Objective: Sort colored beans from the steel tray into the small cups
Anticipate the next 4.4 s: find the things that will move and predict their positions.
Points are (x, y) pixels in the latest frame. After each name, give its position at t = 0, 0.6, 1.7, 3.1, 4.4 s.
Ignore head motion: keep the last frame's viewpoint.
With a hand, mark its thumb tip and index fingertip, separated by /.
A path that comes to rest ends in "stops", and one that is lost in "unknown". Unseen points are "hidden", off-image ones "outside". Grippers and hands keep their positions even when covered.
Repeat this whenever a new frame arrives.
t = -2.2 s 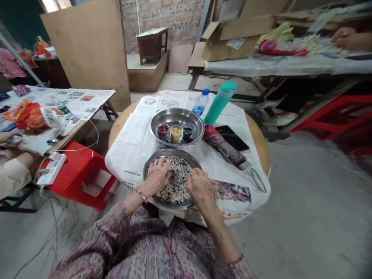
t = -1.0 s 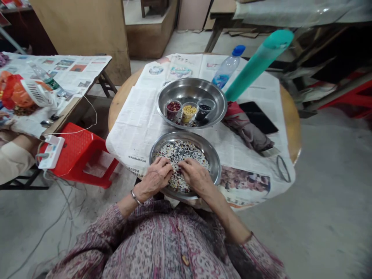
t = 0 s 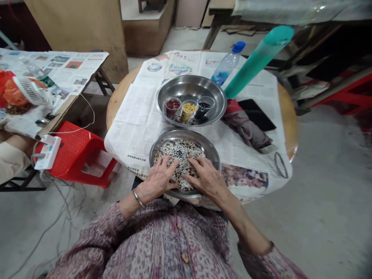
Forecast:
left hand: (178, 184)/(179, 164) (187, 174)/(188, 153) (182, 152)/(183, 153) (175, 172)/(171, 172) (173, 168)/(174, 167)
right hand: (186, 172)/(186, 161) (196, 168)/(189, 161) (203, 168)/(196, 159) (192, 170)/(193, 166) (192, 169)/(191, 166)

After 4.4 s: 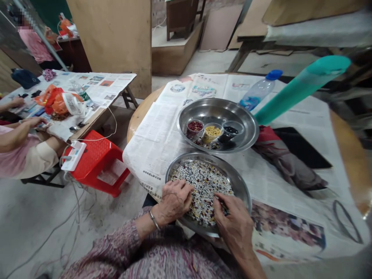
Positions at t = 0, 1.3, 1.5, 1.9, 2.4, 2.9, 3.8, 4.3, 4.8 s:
small red bean: hidden hidden hidden hidden hidden (204, 158) (197, 122) hidden hidden
left hand: (191, 194)/(193, 193) (217, 192)/(224, 183) (203, 172)/(203, 173) (201, 206)/(208, 197) (207, 186)/(204, 188) (205, 160)/(201, 161) (193, 123)/(193, 126) (198, 122)/(200, 123) (208, 182)/(209, 180)
right hand: (215, 200)/(213, 196) (233, 201)/(229, 181) (231, 200)/(226, 183) (227, 199)/(221, 185) (227, 200)/(220, 187) (223, 199)/(219, 188) (223, 199)/(218, 188) (223, 199)/(217, 188) (228, 200)/(221, 186)

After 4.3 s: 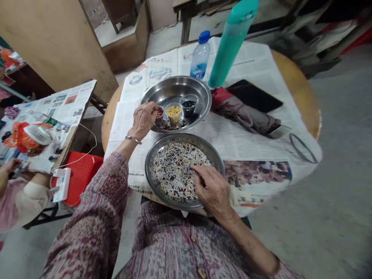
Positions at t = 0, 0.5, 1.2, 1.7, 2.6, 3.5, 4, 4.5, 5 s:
left hand: (154, 111)/(157, 112) (183, 163)/(183, 161) (189, 191)/(189, 191) (171, 160)/(179, 160) (184, 170)/(182, 150) (191, 182)/(197, 183) (169, 163)/(171, 161) (181, 162)/(186, 161) (180, 193)/(180, 193)
right hand: (196, 174)/(189, 167) (200, 174)/(190, 164) (202, 174)/(193, 162) (200, 173)/(192, 162) (201, 174)/(193, 162) (205, 174)/(196, 164) (202, 174)/(193, 164) (200, 174)/(192, 166) (184, 187)/(185, 189)

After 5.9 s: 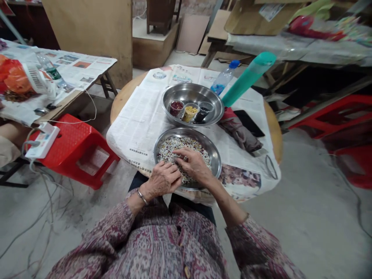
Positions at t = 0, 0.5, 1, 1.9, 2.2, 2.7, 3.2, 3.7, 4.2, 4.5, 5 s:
right hand: (176, 157)/(171, 154) (160, 156)/(160, 155) (184, 168)/(181, 169) (176, 161)/(172, 162) (195, 152)/(189, 152) (184, 162)/(176, 162) (193, 156)/(189, 150) (184, 161)/(177, 161) (171, 161)/(165, 157) (189, 166)/(185, 165) (189, 171)/(187, 160)

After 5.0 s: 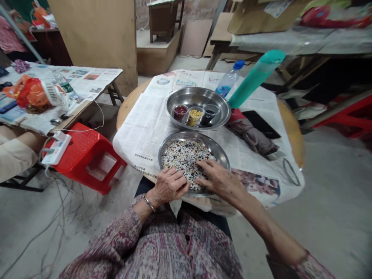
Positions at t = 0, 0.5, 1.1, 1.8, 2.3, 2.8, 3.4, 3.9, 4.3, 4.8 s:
left hand: (189, 184)/(181, 185) (188, 182)/(183, 184) (188, 183)/(183, 184) (187, 182)/(181, 184) (188, 181)/(182, 185) (188, 181)/(182, 184) (188, 182)/(181, 185) (188, 183)/(181, 185) (189, 185)/(186, 172) (181, 160)/(186, 159)
right hand: (196, 177)/(194, 166) (175, 170)/(166, 164) (186, 177)/(181, 168) (182, 166)/(176, 166) (190, 164)/(186, 166) (185, 163)/(181, 165) (183, 165)/(177, 165) (172, 166)/(168, 161) (194, 173)/(194, 162) (193, 160)/(185, 157)

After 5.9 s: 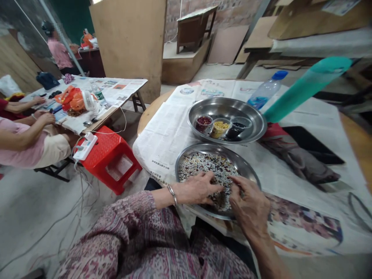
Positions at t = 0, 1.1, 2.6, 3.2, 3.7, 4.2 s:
small yellow bean: hidden hidden hidden hidden (208, 126) (226, 121)
left hand: (215, 203)/(221, 191) (210, 180)/(211, 179) (200, 190)/(197, 192) (201, 192)/(199, 192) (208, 126)/(209, 127) (221, 123)/(221, 125)
right hand: (236, 184)/(228, 177) (237, 185)/(228, 177) (232, 184)/(224, 179) (231, 185)/(225, 183) (228, 183)/(222, 179) (229, 182)/(223, 179)

